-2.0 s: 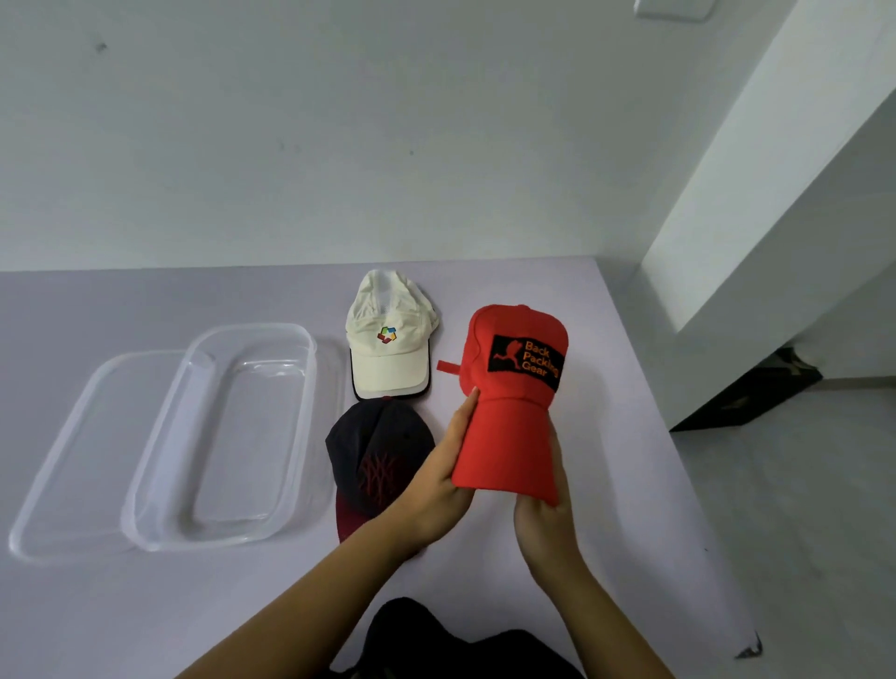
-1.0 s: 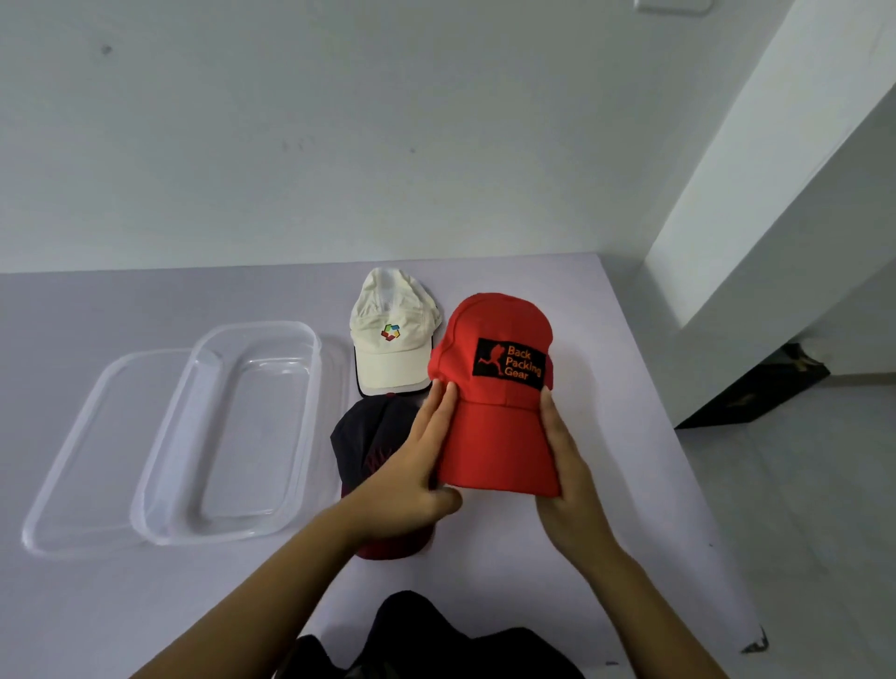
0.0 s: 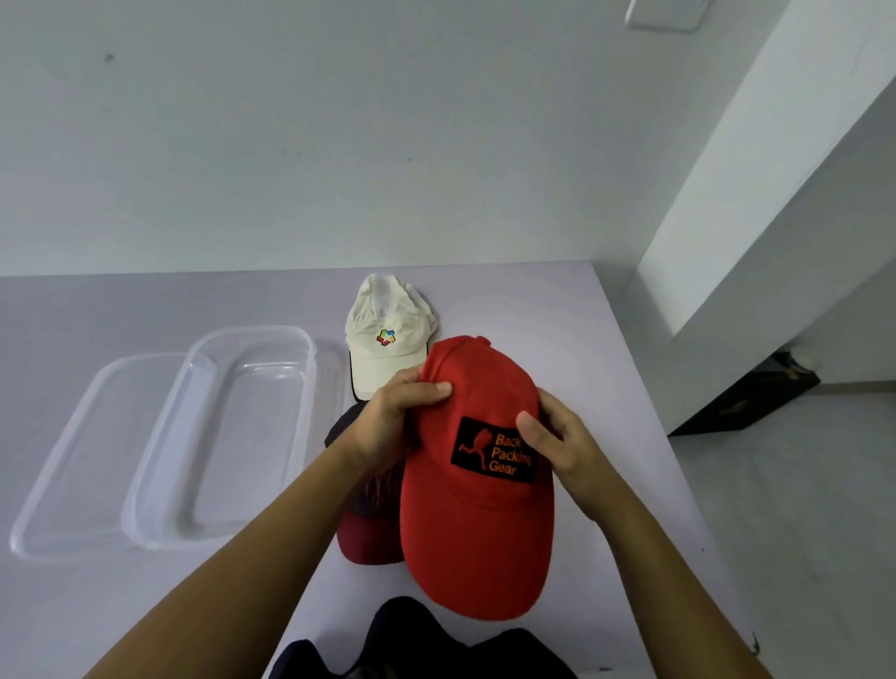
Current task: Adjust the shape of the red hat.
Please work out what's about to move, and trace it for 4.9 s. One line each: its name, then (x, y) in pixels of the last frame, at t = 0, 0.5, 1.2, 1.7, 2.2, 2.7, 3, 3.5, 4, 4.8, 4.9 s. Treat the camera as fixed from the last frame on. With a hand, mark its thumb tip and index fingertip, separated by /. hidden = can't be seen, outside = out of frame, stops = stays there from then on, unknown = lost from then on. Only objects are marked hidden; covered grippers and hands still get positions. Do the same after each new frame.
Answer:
red cap with black patch: (477, 476) (477, 467) (485, 497) (508, 496) (507, 483) (498, 478) (504, 474) (501, 485) (500, 480) (504, 474) (503, 473)
left hand: (452, 400)/(477, 375) (461, 391)/(472, 397) (477, 404)/(488, 413) (514, 422)/(515, 433) (493, 393)/(482, 417) (475, 384)/(478, 402) (487, 381)/(482, 408) (484, 397)/(477, 417) (490, 393)/(480, 420) (509, 413)/(508, 424) (507, 412)/(506, 421)
right hand: (518, 418)/(497, 388) (517, 404)/(513, 400) (548, 422)/(535, 451) (544, 421)/(534, 448) (519, 411)/(509, 414) (512, 383)/(500, 404) (512, 381)/(503, 401) (507, 392)/(523, 417) (508, 388)/(507, 408) (520, 378)/(511, 393) (534, 375)/(520, 392)

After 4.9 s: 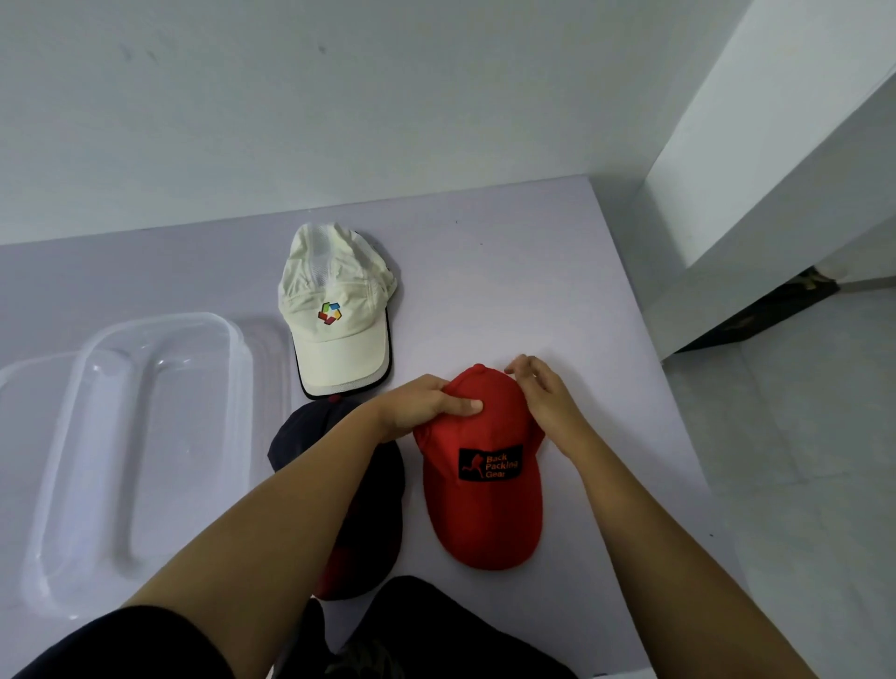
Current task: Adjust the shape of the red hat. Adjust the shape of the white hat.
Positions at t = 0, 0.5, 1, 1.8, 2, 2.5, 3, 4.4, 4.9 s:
white cap with colorful star logo: (336, 312) (336, 312) (336, 312) (336, 312) (336, 312) (328, 312) (321, 290) (255, 284) (287, 332)
left hand: (481, 405)/(481, 413) (476, 402)/(481, 399) (478, 398)/(473, 399) (418, 377)/(417, 367) (365, 337)/(372, 330) (279, 364)/(303, 340) (314, 371)/(302, 310) (226, 397)/(170, 311) (247, 403)/(231, 339)
right hand: (514, 356)/(498, 372) (521, 382)/(508, 407) (519, 382)/(513, 409) (537, 366)/(539, 359) (506, 334)/(504, 323) (375, 379)/(362, 322) (354, 358)/(354, 313) (280, 361)/(276, 266) (297, 406)/(317, 342)

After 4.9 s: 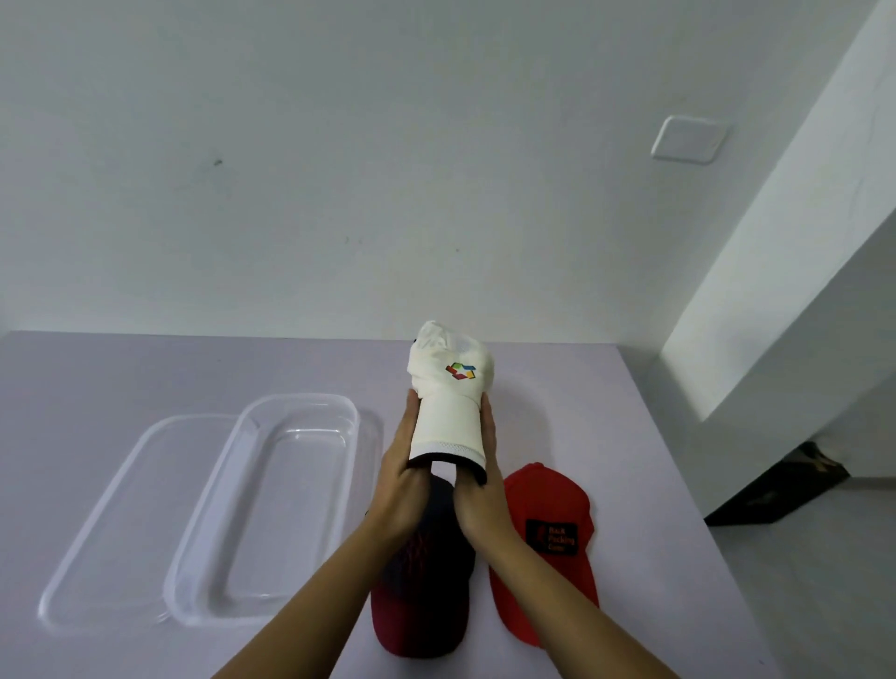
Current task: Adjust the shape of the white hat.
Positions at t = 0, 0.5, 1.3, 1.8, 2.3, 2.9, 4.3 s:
white cap with colorful star logo: (449, 395) (455, 397) (431, 451) (446, 473) (444, 466) (479, 411) (470, 411)
left hand: (432, 429)/(434, 387) (390, 408)/(374, 353) (435, 361)/(431, 382) (460, 381)/(446, 402) (433, 339)/(428, 388) (426, 355)/(436, 369) (432, 338)/(435, 349)
right hand: (452, 442)/(468, 404) (476, 450)/(500, 376) (514, 397)/(508, 365) (488, 383)/(474, 397) (526, 411)/(471, 398) (507, 414)/(484, 387) (507, 433)/(481, 419)

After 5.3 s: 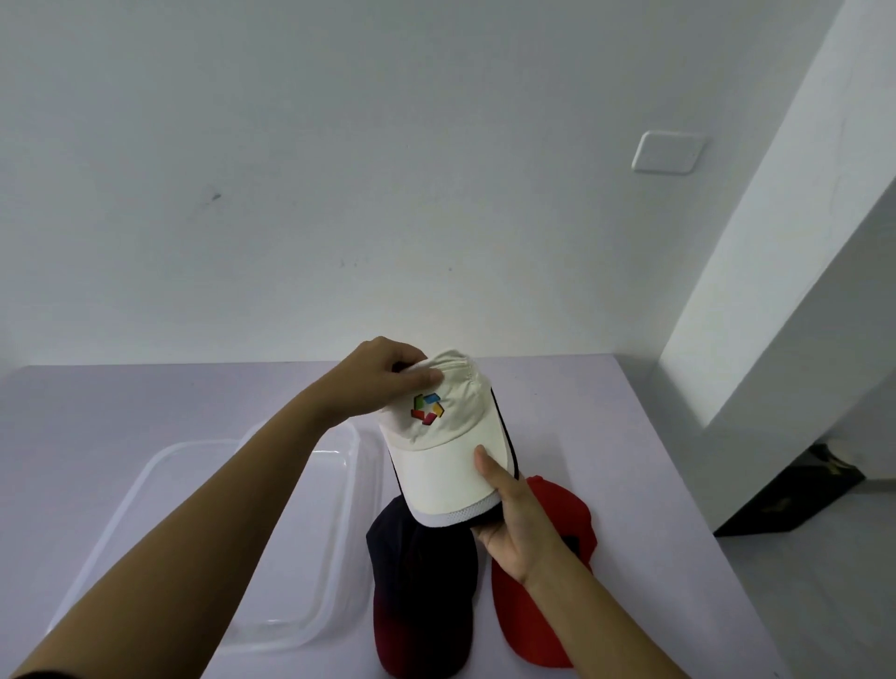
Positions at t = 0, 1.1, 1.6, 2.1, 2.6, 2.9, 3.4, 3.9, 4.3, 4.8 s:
white cap with colorful star logo: (445, 437) (436, 451) (421, 468) (429, 442) (441, 434) (433, 437) (452, 423) (453, 386) (448, 419) (449, 443)
left hand: (445, 373)/(407, 392) (449, 376)/(413, 395) (456, 367)/(405, 397) (436, 354)/(421, 378) (444, 367)/(440, 358) (422, 362)/(419, 378) (374, 367)/(373, 376) (426, 417)/(428, 407) (429, 445)/(432, 443) (418, 427)/(404, 413)
right hand: (466, 449)/(456, 435) (438, 483)/(441, 454) (429, 492)/(426, 457) (457, 466)/(439, 446) (474, 459)/(451, 444) (469, 456)/(445, 447) (479, 450)/(460, 446) (477, 409)/(465, 408) (464, 440)/(468, 451) (488, 430)/(501, 417)

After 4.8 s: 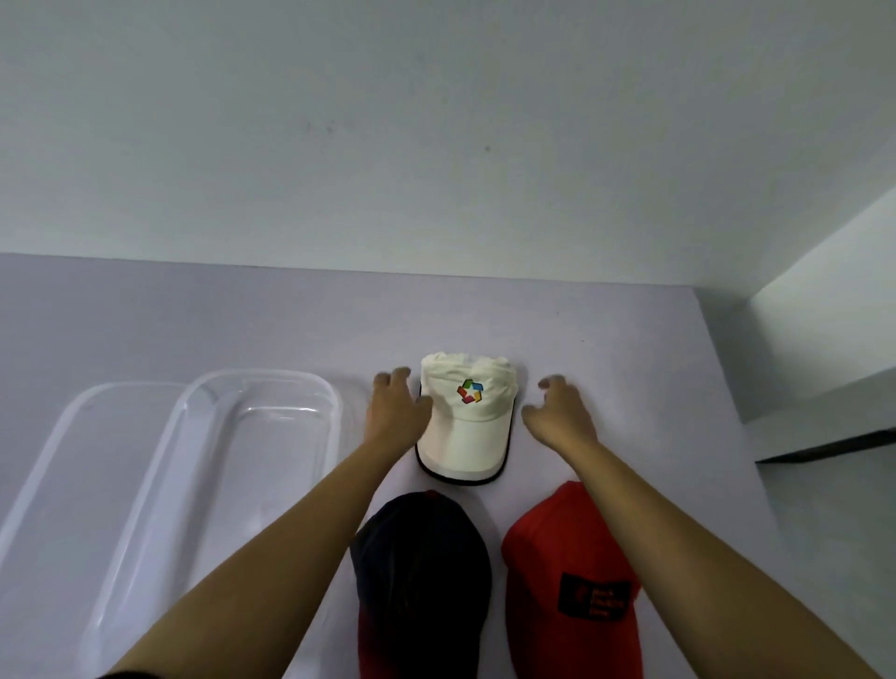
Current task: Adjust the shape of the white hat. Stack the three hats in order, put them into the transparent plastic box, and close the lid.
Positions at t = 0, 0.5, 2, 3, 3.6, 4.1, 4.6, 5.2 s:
red cap with black patch: (574, 595) (574, 595) (574, 595) (574, 595) (574, 595) (574, 595) (568, 633) (539, 648)
navy cap with maroon brim: (421, 595) (421, 595) (422, 621) (143, 581) (231, 567) (236, 573) stops
left hand: (425, 394)/(406, 367) (441, 368)/(441, 367) (390, 638)/(411, 548) (130, 576)/(150, 544) (225, 536)/(233, 451) (389, 491)/(383, 422) (569, 608)/(544, 550) (518, 630)/(533, 578)
right hand: (521, 403)/(538, 381) (487, 378)/(492, 363) (436, 643)/(437, 518) (237, 626)/(306, 553) (272, 640)/(322, 556) (485, 571)/(519, 525) (577, 634)/(599, 540) (540, 632)/(554, 548)

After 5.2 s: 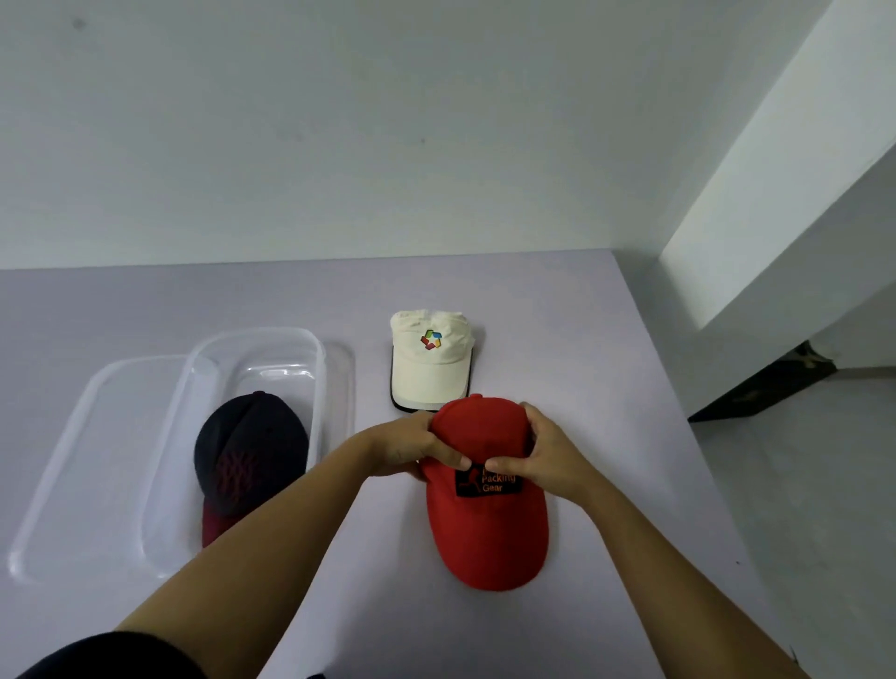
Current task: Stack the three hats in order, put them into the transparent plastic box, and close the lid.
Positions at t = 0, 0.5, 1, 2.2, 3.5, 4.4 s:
red cap with black patch: (486, 490) (233, 360) (135, 296) (248, 386) (238, 391) (238, 391)
white cap with colorful star logo: (431, 358) (431, 358) (431, 358) (431, 358) (424, 372) (234, 299)
navy cap with maroon brim: (248, 466) (248, 466) (240, 480) (243, 481) (271, 488) (271, 488)
left hand: (466, 470)/(478, 442) (180, 350)/(202, 321) (93, 297)/(107, 267) (218, 378)/(225, 364) (408, 331)/(402, 340) (200, 289)/(192, 256)
right hand: (481, 465)/(492, 418) (332, 363)/(343, 355) (221, 466)/(271, 390) (224, 443)/(264, 404) (420, 377)/(449, 347) (226, 302)/(318, 282)

